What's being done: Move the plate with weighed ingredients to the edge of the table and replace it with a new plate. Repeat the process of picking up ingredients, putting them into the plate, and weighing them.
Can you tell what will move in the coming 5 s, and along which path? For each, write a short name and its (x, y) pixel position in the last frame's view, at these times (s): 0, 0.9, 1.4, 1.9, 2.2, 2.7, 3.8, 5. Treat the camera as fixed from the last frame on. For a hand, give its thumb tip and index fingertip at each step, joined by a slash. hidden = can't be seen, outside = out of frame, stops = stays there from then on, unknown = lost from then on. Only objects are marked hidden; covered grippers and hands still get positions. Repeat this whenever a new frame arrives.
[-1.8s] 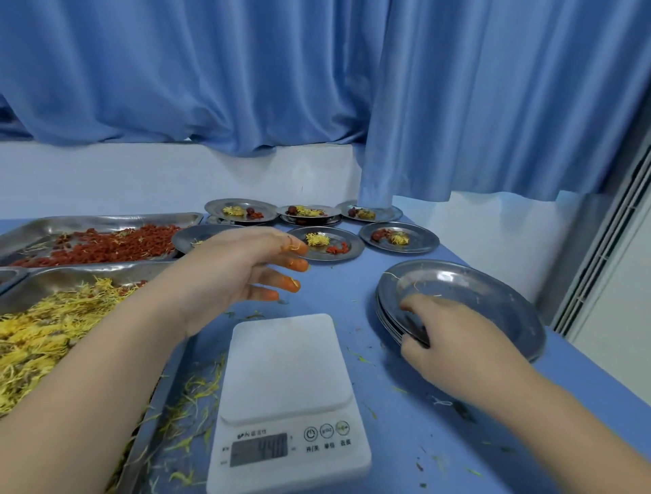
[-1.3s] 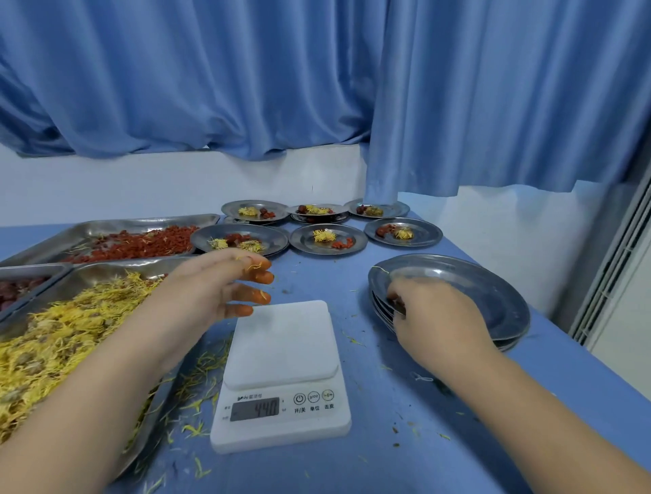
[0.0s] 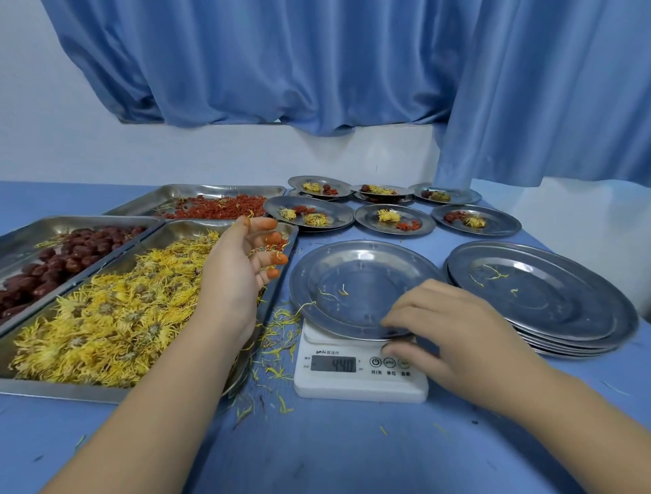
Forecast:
left hand: (241, 219)/(276, 223) (241, 219)/(277, 226) (244, 219)/(280, 226) (259, 221)/(289, 230) (282, 229)/(305, 233) (208, 210)/(225, 212) (219, 235)/(213, 250) (199, 234)/(177, 256)
right hand: (384, 348)/(390, 332) (420, 373)/(412, 362) (405, 414)/(401, 363) (433, 320)/(441, 309) (429, 327)/(429, 325) (407, 307)/(426, 341) (398, 315)/(432, 350) (394, 323)/(434, 356)

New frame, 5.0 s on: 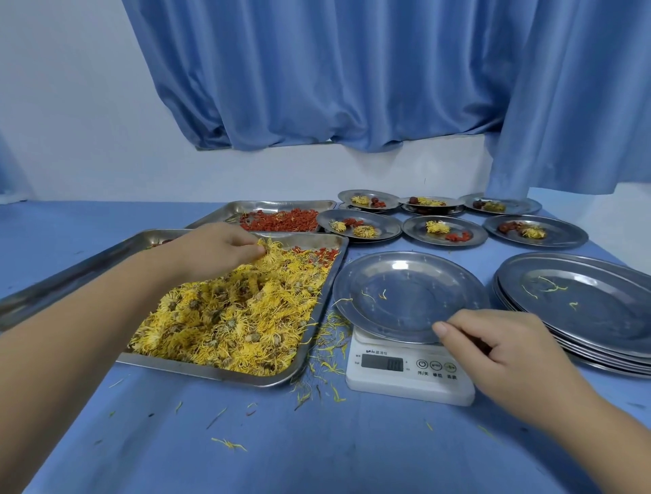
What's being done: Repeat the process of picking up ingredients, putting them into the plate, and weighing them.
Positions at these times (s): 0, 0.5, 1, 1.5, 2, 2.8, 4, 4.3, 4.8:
yellow dried chrysanthemum: hidden (276, 284) (263, 282) (336, 272) (390, 282) (390, 295) stops
dried red date: hidden hidden hidden hidden hidden hidden hidden (203, 256) (355, 259)
left hand: (266, 245)/(248, 263) (279, 275)/(260, 293) (274, 264)/(265, 286) (339, 260)/(326, 287) (396, 280)/(400, 264) (293, 258)/(301, 258) (147, 284)/(144, 287) (204, 257)/(211, 250) (356, 256)/(366, 252)
right hand: (439, 327)/(478, 359) (440, 328)/(482, 358) (440, 321)/(484, 357) (442, 318)/(483, 353) (445, 318)/(487, 349) (338, 301)/(369, 335) (300, 325)/(330, 350) (338, 296)/(373, 329) (458, 236)/(431, 271)

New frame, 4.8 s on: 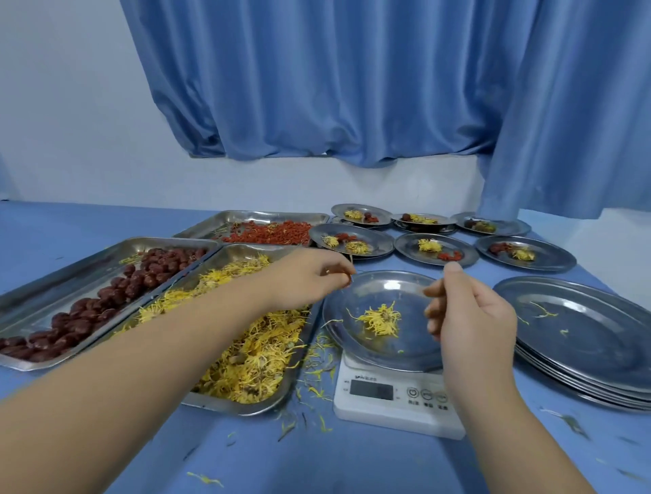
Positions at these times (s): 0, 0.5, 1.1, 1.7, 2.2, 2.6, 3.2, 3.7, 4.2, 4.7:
dried red date: (347, 278) (375, 306) stops
pinch of red goji berries: hidden hidden hidden hidden (275, 243) (275, 228) (371, 246) (417, 282) (419, 308) (416, 313)
left hand: (348, 276)/(358, 272) (320, 249)/(324, 249) (285, 230)/(286, 234) (285, 244)/(291, 250) (277, 236)/(283, 237) (272, 230)/(276, 227) (368, 244)/(371, 233) (420, 283)/(424, 276) (426, 283)/(427, 285) (407, 287)/(426, 281)
right hand: (452, 263)/(424, 297) (395, 203)/(388, 235) (380, 222)/(384, 242) (381, 225)/(381, 244) (385, 220)/(382, 235) (388, 217)/(386, 233) (432, 165)/(426, 185) (483, 287)/(484, 313) (512, 289)/(514, 320) (499, 296)/(510, 329)

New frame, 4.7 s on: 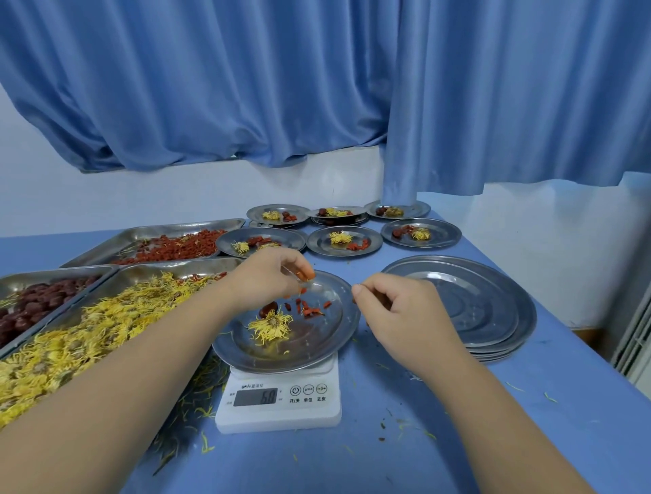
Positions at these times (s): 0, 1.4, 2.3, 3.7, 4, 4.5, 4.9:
round steel plate: (288, 321) (292, 319) (319, 220) (337, 231) (335, 233) (340, 238) (340, 238)
yellow dried chrysanthemum: (271, 327) (271, 327) (297, 225) (322, 231) (319, 235) (324, 239) (324, 239)
dried red date: (269, 310) (269, 310) (296, 214) hidden hidden hidden hidden
pinch of red goji berries: (309, 309) (309, 309) (332, 222) (347, 236) (343, 238) (350, 243) (350, 243)
left hand: (297, 286)/(312, 278) (195, 252)/(214, 259) (161, 264)/(198, 252) (158, 264)/(194, 249) (163, 263)/(195, 249) (197, 265)/(224, 255) (231, 272)/(255, 268)
right hand: (357, 285)/(371, 313) (341, 321)/(349, 326) (350, 229)/(347, 223) (339, 245)/(349, 237) (332, 242)/(338, 236) (326, 242)/(327, 237) (373, 295)/(363, 284)

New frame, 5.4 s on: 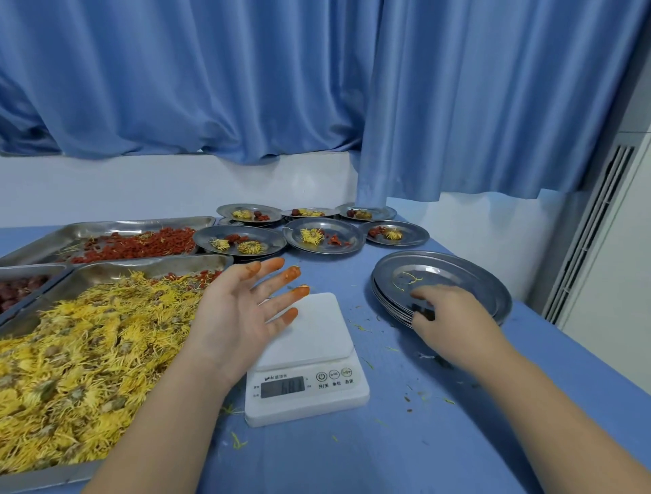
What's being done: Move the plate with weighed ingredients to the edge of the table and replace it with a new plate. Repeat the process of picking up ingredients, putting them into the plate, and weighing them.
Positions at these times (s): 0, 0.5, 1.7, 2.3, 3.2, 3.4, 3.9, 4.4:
round steel plate: (442, 287) (441, 287) (306, 311) stops
left hand: (258, 266)/(283, 263) (251, 264)/(275, 262) (200, 260)/(218, 249) (216, 264)/(225, 258) (233, 263)/(242, 258) (236, 260)/(249, 254) (145, 290)/(160, 284) (129, 321)/(146, 304)
right hand: (418, 313)/(418, 311) (420, 315)/(411, 306) (332, 355)/(341, 347) (349, 404)/(342, 370) (339, 375)/(346, 367) (344, 354)/(370, 357) (305, 334)/(346, 343) (319, 341)/(362, 351)

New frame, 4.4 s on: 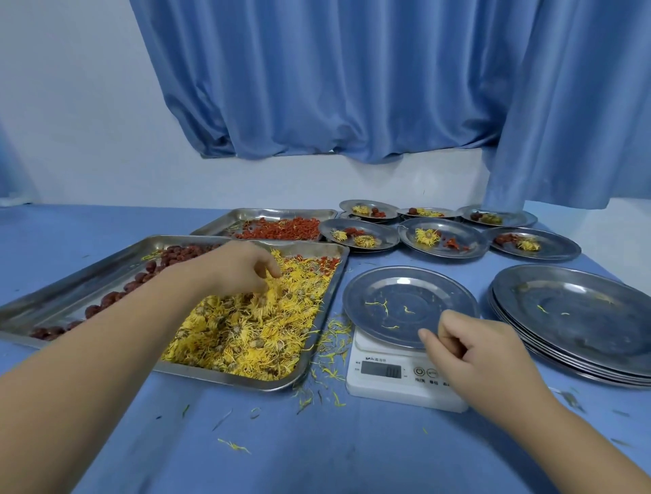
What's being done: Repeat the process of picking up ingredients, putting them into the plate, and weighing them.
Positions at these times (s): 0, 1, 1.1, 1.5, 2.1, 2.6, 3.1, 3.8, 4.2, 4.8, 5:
yellow dried chrysanthemum: (271, 287) (403, 309) stops
dried red date: hidden hidden hidden hidden hidden hidden (152, 280) (321, 272) (374, 304) stops
left hand: (270, 286)/(282, 275) (411, 280)/(420, 281) (406, 268)/(411, 271) (300, 260)/(311, 261) (153, 281)/(163, 277) (162, 294)/(164, 281) (155, 293)/(158, 283) (331, 259)/(333, 267) (395, 290)/(382, 292) (337, 249)/(340, 251) (293, 210)/(292, 219)
right hand: (420, 336)/(465, 355) (448, 311)/(489, 335) (443, 315)/(487, 340) (347, 330)/(389, 349) (284, 355)/(292, 357) (288, 349)/(293, 359) (292, 349)/(298, 360) (422, 265)/(414, 277) (453, 256)/(444, 268) (410, 248)/(399, 273) (393, 202)/(388, 211)

